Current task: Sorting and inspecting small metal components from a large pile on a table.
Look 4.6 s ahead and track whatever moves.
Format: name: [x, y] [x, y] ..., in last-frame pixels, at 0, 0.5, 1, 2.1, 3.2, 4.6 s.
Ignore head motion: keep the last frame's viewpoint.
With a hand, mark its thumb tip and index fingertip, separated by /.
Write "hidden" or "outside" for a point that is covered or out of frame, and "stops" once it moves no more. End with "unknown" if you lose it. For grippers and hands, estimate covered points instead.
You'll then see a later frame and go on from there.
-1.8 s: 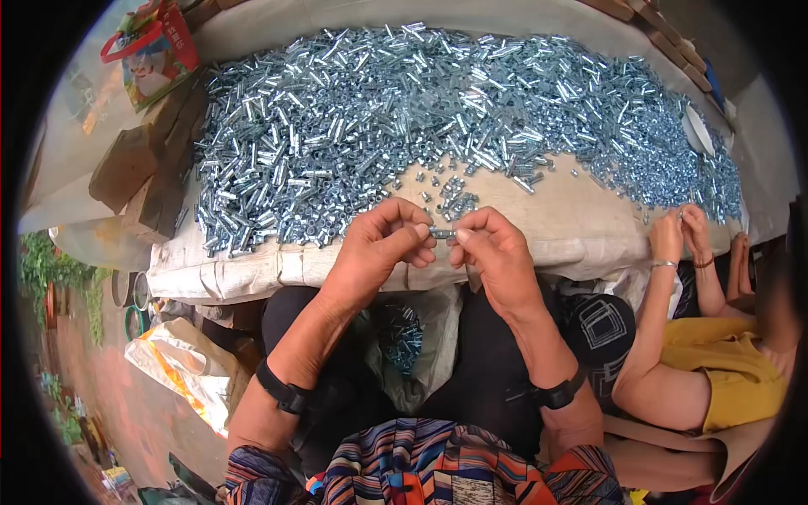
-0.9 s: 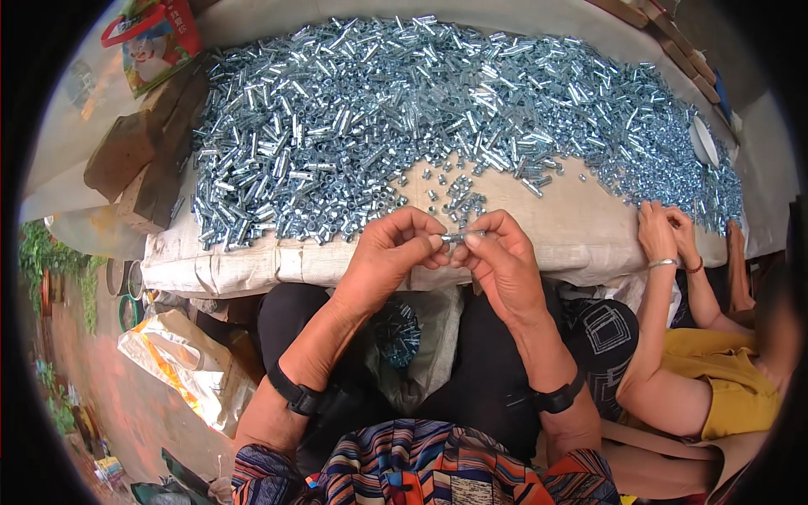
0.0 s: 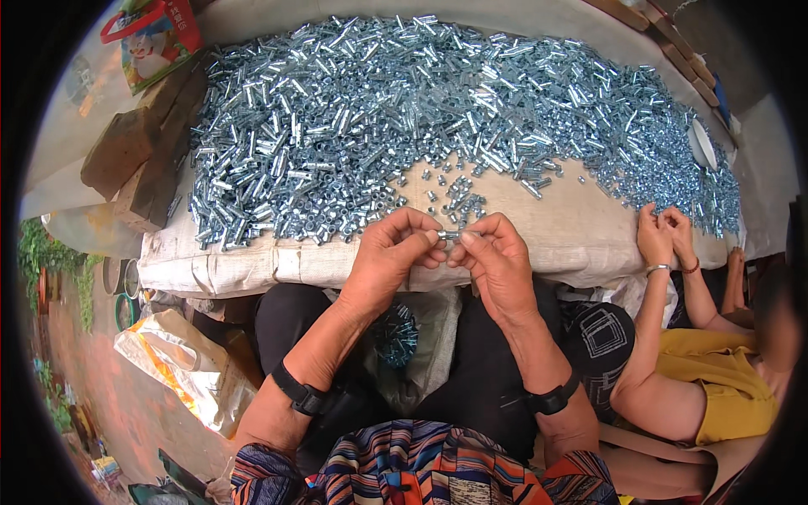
silver metal sleeve: [454, 236] [459, 239] [437, 239] hidden hidden hidden
silver metal sleeve: hidden hidden hidden [516, 152] [446, 231] [449, 245]
left hand: [432, 233]/[436, 231] [434, 241]/[436, 238] [404, 234]/[405, 224] [407, 217]/[404, 209] [422, 223]/[420, 229] [424, 240]/[425, 241]
right hand: [468, 234]/[471, 233] [463, 241]/[470, 237] [432, 244]/[444, 234] [511, 162]/[518, 153] [458, 232]/[454, 222] [452, 250]/[452, 238]

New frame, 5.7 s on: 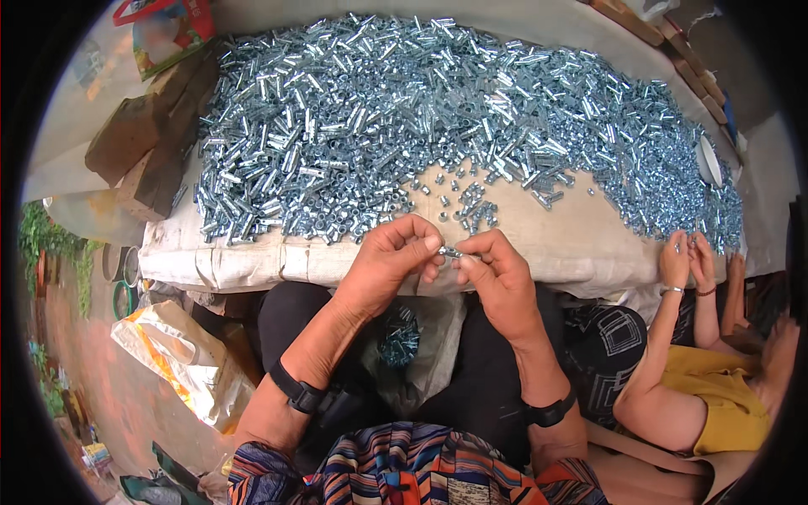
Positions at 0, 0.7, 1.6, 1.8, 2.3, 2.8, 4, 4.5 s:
left hand: [435, 238]/[434, 244] [428, 228]/[432, 238] [436, 225]/[438, 238] [438, 228]/[436, 241] [435, 234]/[439, 238] [429, 229]/[432, 232] [445, 249]/[438, 253] [418, 240]/[414, 232]
right hand: [465, 261]/[461, 252] [457, 260]/[457, 248] [462, 257]/[463, 246] [460, 257]/[460, 247] [465, 254]/[464, 245] [469, 252]/[465, 241] [468, 249]/[463, 245] [437, 244]/[446, 246]

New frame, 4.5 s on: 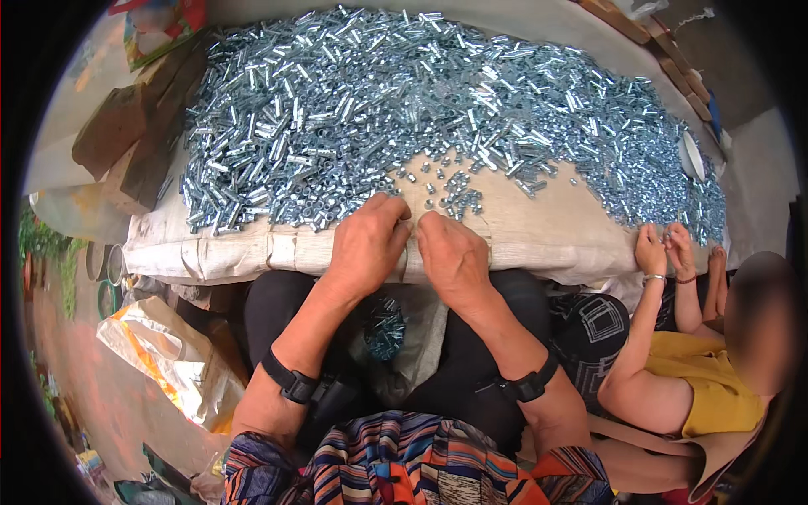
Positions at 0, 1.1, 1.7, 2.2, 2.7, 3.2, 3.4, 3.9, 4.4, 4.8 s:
silver metal sleeve: hidden [503, 166] [468, 226] [463, 238] [456, 237] [434, 238] [429, 281] hidden hidden hidden
small metal plug: hidden hidden [440, 220] [450, 234] hidden hidden hidden hidden hidden hidden
silver metal sleeve: hidden hidden [527, 185] [527, 185] [527, 185] [527, 185] [527, 185] [520, 179] [497, 207] [471, 222]
small metal plug: hidden hidden hidden hidden hidden hidden hidden hidden [433, 208] [449, 223]
left hand: [404, 227]/[400, 220] [432, 208]/[426, 201] [435, 223]/[437, 220] [443, 230]/[444, 230] [441, 237]/[440, 237] [423, 225]/[424, 218] [430, 214]/[430, 208] [438, 204]/[433, 194] [431, 211]/[435, 205] [442, 225]/[447, 218]
right hand: [423, 232]/[433, 233] [504, 178]/[509, 159] [479, 235]/[472, 223] [478, 241]/[466, 232] [468, 239]/[459, 235] [439, 241]/[444, 239] [457, 245]/[459, 244] [521, 186]/[525, 180] [500, 205]/[497, 194] [481, 224]/[475, 219]

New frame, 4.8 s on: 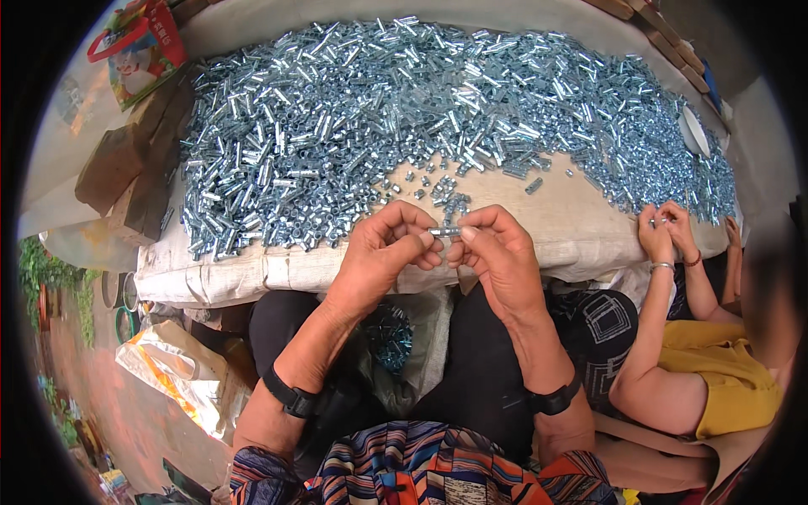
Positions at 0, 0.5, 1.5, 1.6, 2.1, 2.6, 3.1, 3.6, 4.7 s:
silver metal sleeve: [534, 186] [534, 186] [532, 184] [539, 183] [478, 214] [439, 235] [428, 242] hidden hidden
small metal plug: hidden hidden hidden hidden [417, 224] [428, 236] hidden hidden hidden
left hand: [427, 235]/[432, 227] [427, 240]/[428, 238] [404, 217]/[403, 214] [407, 218]/[407, 213] [410, 226]/[417, 219] [422, 237]/[427, 232] [408, 244]/[405, 240] [408, 205]/[408, 201] [429, 219]/[431, 214]
right hand: [467, 230]/[460, 225] [462, 235]/[458, 231] [518, 189]/[526, 185] [534, 184]/[545, 178] [489, 204]/[491, 200] [459, 229]/[458, 228] [420, 246]/[433, 236] [438, 232]/[445, 230] [471, 208]/[470, 211]

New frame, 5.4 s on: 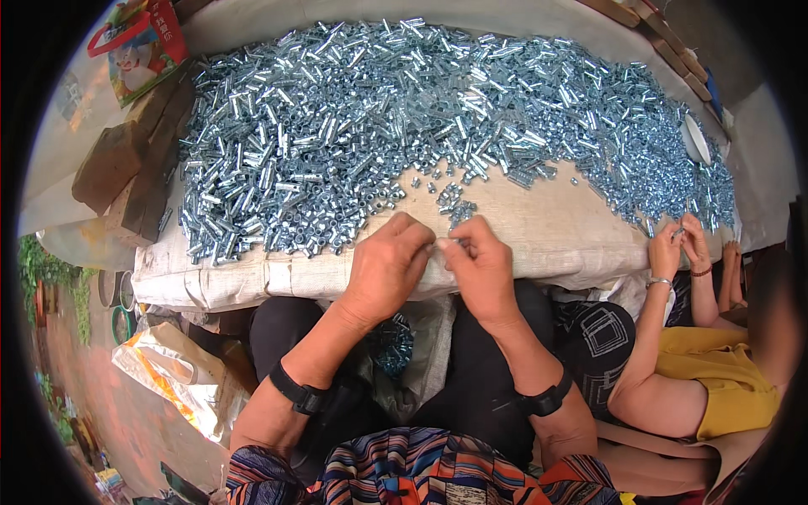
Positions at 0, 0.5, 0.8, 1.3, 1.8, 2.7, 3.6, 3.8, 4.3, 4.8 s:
silver metal sleeve: hidden hidden hidden [483, 179] [481, 193] [455, 238] [441, 243] [431, 245] hidden hidden
left hand: [427, 248]/[425, 243] [400, 209]/[397, 202] [397, 203]/[393, 201] [394, 202]/[388, 198] [389, 202]/[387, 200] [432, 235]/[434, 233] [418, 244]/[419, 242] [411, 243]/[410, 241] [397, 196]/[394, 193] [409, 194]/[402, 194]
right hand: [439, 245]/[451, 237] [421, 257]/[436, 251] [476, 199]/[485, 201] [490, 191]/[495, 186] [489, 203]/[487, 186] [471, 236]/[469, 233] [441, 250]/[450, 243] [429, 250]/[438, 243] [418, 265]/[428, 257] [485, 149]/[494, 140]

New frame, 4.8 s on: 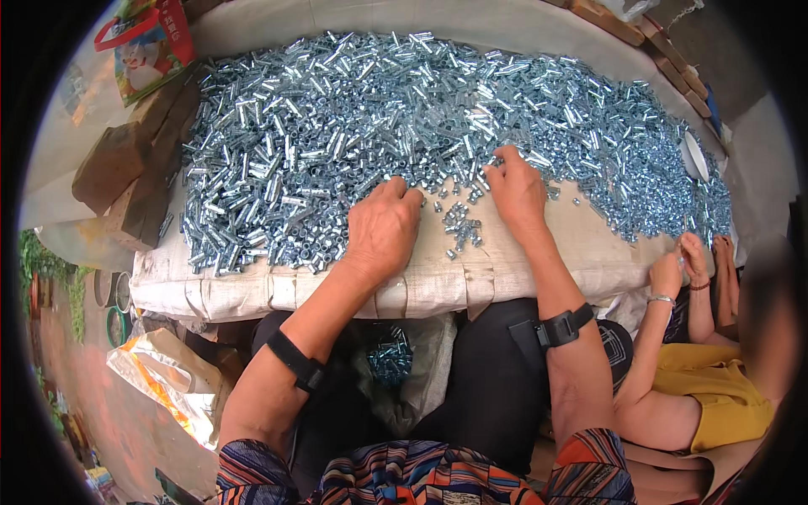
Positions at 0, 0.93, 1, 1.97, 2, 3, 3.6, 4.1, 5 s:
silver metal sleeve: [495, 162] [440, 256] [442, 260] [456, 259] [455, 259] [448, 263] [414, 268] hidden hidden
left hand: [415, 212]/[408, 211] [426, 253]/[428, 251] [427, 255]/[430, 253] [426, 265]/[424, 259] [426, 265]/[425, 260] [420, 269]/[418, 263] [396, 212]/[395, 208] [410, 210]/[401, 202] [417, 228]/[421, 227]
right hand: [490, 168]/[499, 159] [449, 269]/[441, 248] [446, 275]/[437, 250] [450, 259]/[452, 257] [450, 258]/[451, 257] [434, 264]/[441, 261] [404, 273]/[414, 267] [474, 172]/[488, 177] [445, 246]/[442, 235]

